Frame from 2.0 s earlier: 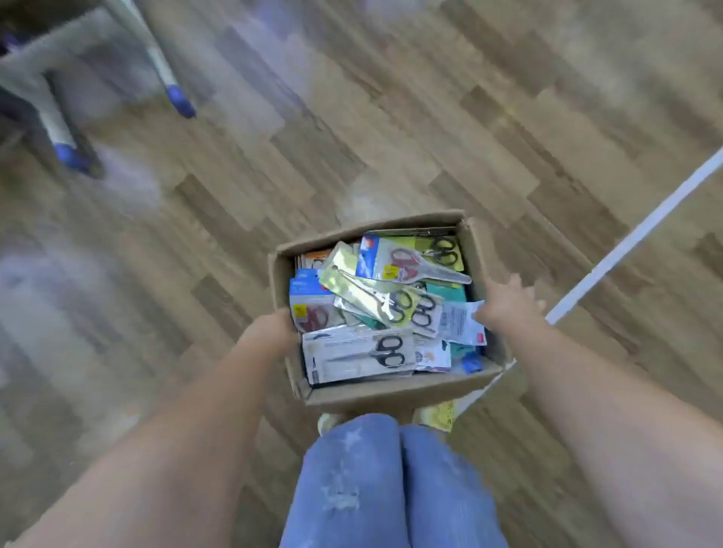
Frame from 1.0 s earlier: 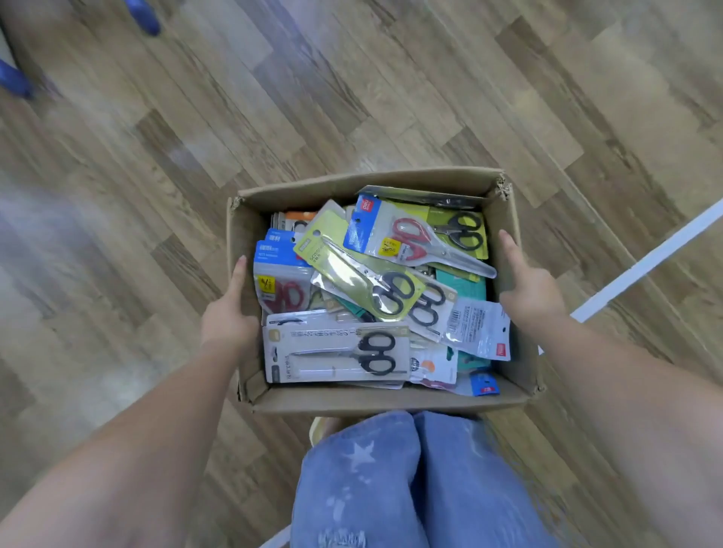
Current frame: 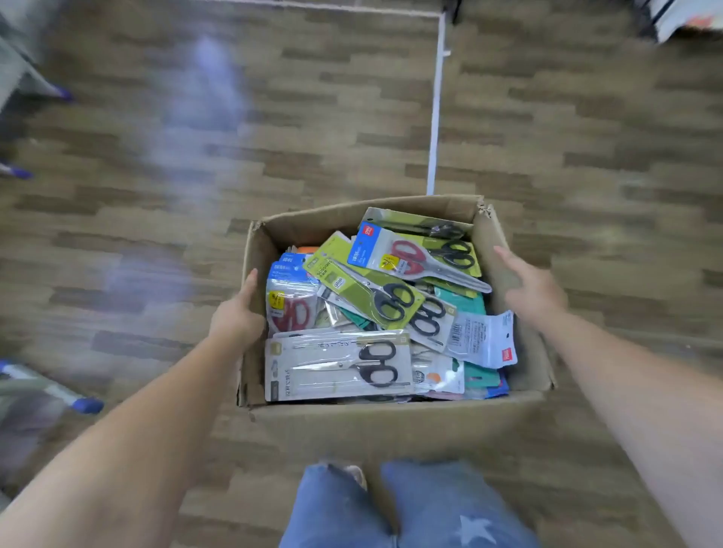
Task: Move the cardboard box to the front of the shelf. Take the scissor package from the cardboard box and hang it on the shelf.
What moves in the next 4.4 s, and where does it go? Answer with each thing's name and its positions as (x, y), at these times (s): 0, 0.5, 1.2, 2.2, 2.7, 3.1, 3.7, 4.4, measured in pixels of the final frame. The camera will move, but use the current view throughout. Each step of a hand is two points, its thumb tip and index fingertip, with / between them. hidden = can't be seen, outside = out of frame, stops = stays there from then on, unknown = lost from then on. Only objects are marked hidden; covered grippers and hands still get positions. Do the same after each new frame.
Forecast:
cardboard box: (390, 322) (518, 116) outside outside outside outside outside outside
red scissors in blue-topped pack: (409, 259) (409, 259) (409, 259) (409, 259) (409, 259) (409, 259) outside (591, 3)
left hand: (250, 320)/(254, 267) (373, 119)/(387, 89) outside outside outside outside outside (575, 5)/(572, 8)
right hand: (520, 291)/(494, 248) (624, 154)/(608, 121) outside outside outside (630, 3)/outside outside outside

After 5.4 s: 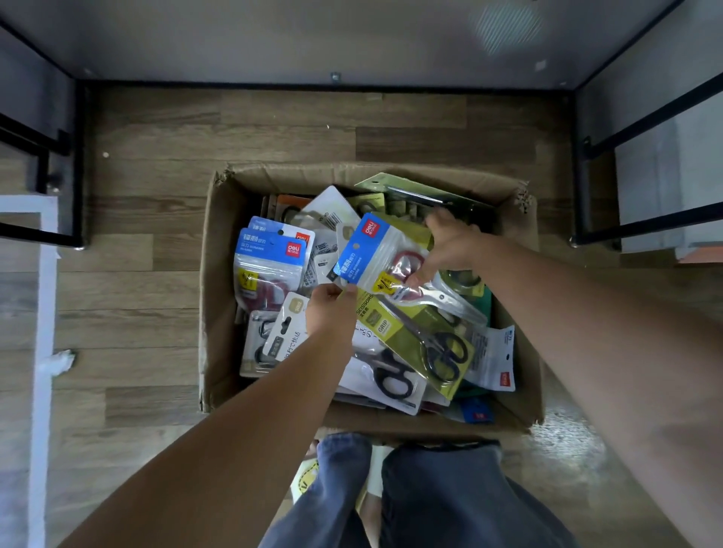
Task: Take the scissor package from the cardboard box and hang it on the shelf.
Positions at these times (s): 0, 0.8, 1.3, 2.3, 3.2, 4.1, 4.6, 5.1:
green scissors pack: (416, 339) (297, 410) hidden hidden hidden hidden hidden hidden
left hand: (347, 284)/(346, 290) (245, 225)/(272, 231) unknown
right hand: (406, 286)/(424, 220) (344, 320)/(370, 184) unknown

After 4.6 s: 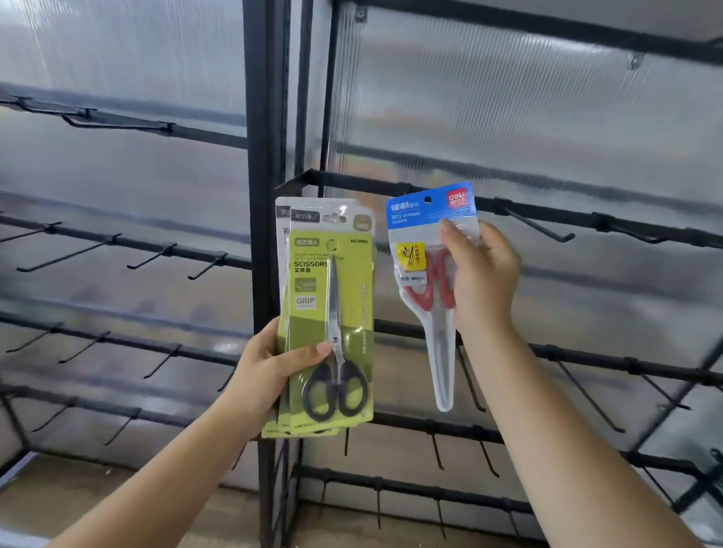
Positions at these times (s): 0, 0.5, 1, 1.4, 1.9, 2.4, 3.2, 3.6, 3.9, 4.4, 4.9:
red scissors in blue-topped pack: (436, 280) (422, 279) (403, 240) (424, 218) stops
green scissors pack: (331, 328) (346, 304) (352, 282) (367, 305) (432, 342) (589, 328) (574, 326) (522, 269) (529, 265) (571, 258) (571, 258)
green scissors pack: hidden hidden hidden hidden (349, 361) (419, 355) (414, 354) (405, 343) (401, 350) (449, 345) (516, 329)
green scissors pack: hidden hidden hidden hidden hidden hidden hidden hidden hidden (435, 408) (425, 389)
white scissors pack: hidden hidden hidden hidden hidden hidden hidden hidden hidden (432, 301) (443, 324)
left hand: (327, 355)/(321, 321) (332, 331)/(323, 302) (338, 306)/(329, 285) (354, 321)/(347, 306) (359, 354)/(367, 346) (435, 354)/(431, 345) (429, 352)/(425, 342) (421, 341)/(415, 330) (414, 345)/(409, 335) (414, 333)/(438, 340) (424, 339)/(429, 333)
right hand: (442, 227)/(445, 231) (429, 225)/(431, 238) (419, 214)/(432, 216) (367, 320)/(381, 304) (431, 342)/(446, 335) (584, 334)/(609, 327) (573, 329)/(585, 294) (517, 268)/(539, 234) (518, 297)/(530, 270) (473, 356)/(473, 345) (550, 347)/(546, 356)

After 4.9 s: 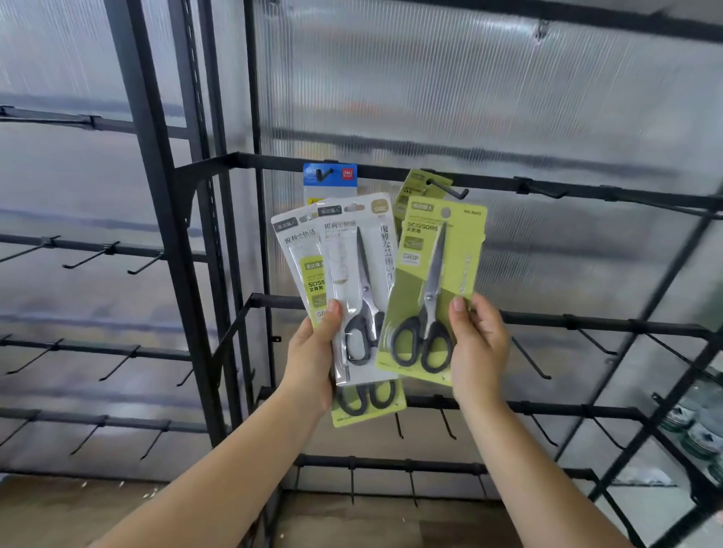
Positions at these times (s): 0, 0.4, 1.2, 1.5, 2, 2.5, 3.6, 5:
green scissors pack: (433, 288) (460, 274) (423, 220) stops
green scissors pack: (345, 350) (345, 341) (341, 338) (391, 343) (575, 335) (638, 329) (600, 298) (466, 266)
white scissors pack: (359, 288) (372, 286) (368, 287) (429, 310) (657, 310) outside (646, 248) (621, 245)
white scissors pack: (303, 260) (308, 255) (312, 258) (375, 274) (553, 244) (602, 245) (576, 221) (376, 247)
left hand: (339, 303)/(350, 299) (344, 300)/(354, 296) (343, 298)/(353, 296) (396, 319)/(412, 319) (565, 308)/(573, 307) (621, 301)/(628, 299) (590, 269)/(586, 272) (382, 270)/(381, 269)
right hand: (454, 299)/(447, 306) (481, 276)/(474, 281) (379, 274)/(383, 265) (448, 307)/(455, 296) (678, 313)/(691, 296) outside (661, 271)/(660, 246) (479, 264)/(491, 219)

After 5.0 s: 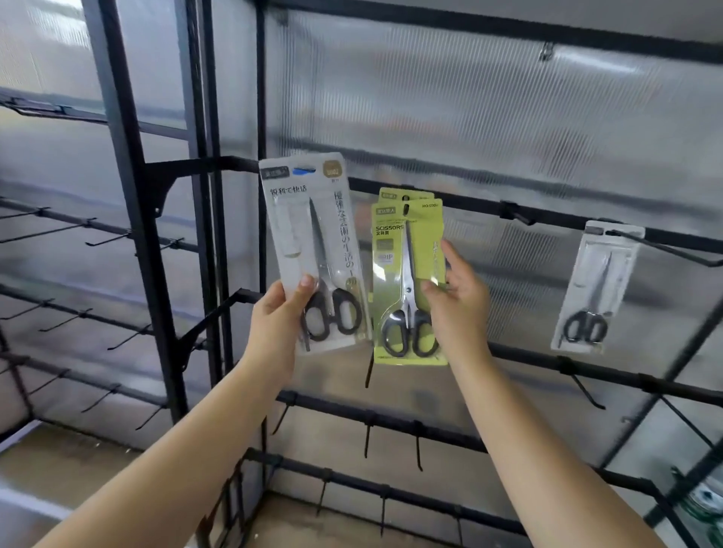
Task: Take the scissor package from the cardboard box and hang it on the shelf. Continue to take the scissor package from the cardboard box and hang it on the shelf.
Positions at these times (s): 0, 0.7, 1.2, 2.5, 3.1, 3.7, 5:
green scissors pack: (409, 282) (405, 244) stops
white scissors pack: (315, 253) (356, 254) (439, 326) (624, 324) (571, 275) (576, 290) (576, 290)
left hand: (312, 275)/(316, 274) (344, 274)/(351, 276) (462, 354)/(473, 347) (638, 366)/(608, 369) (572, 315)/(553, 316) (477, 439)/(465, 435) outside
right hand: (424, 283)/(442, 238) (413, 250)/(419, 232) (514, 333)/(530, 290) (701, 328)/outside (620, 304)/(625, 278) (523, 441)/(521, 438) outside

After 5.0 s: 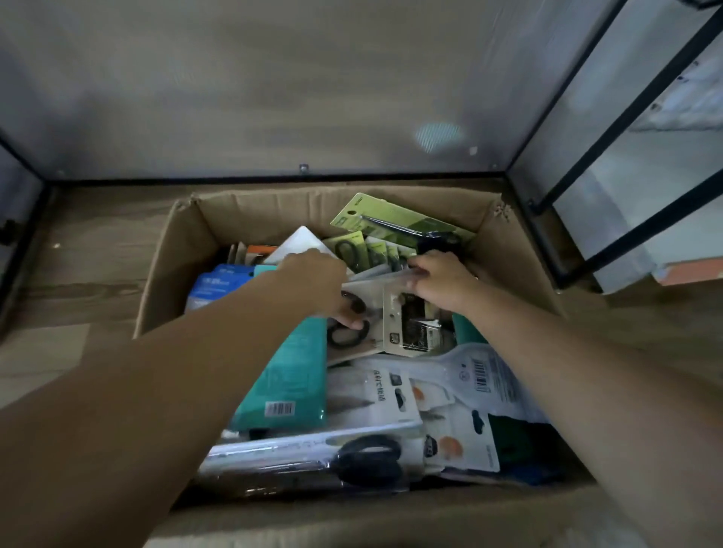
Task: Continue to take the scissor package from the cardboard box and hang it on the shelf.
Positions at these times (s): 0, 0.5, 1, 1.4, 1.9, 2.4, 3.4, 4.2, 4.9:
white scissors pack: (361, 316) (375, 338) (374, 342) (364, 334) (364, 221) (333, 150) hidden hidden hidden
teal package: (288, 362) (299, 395) (292, 367) (256, 399) (272, 376) (294, 340) hidden hidden hidden
cream and black scissors pack: (412, 320) (423, 330) (426, 326) (417, 310) (423, 307) (409, 268) hidden hidden hidden
left hand: (363, 324)/(331, 290) (362, 345)/(339, 324) (349, 362)/(332, 340) (343, 363)/(323, 333) (329, 307)/(312, 285) (326, 250)/(305, 233) unknown
right hand: (408, 279)/(407, 262) (435, 319)/(420, 305) (437, 309)/(431, 300) (432, 299)/(420, 278) (451, 275)/(486, 199) (412, 289)/(416, 268) unknown

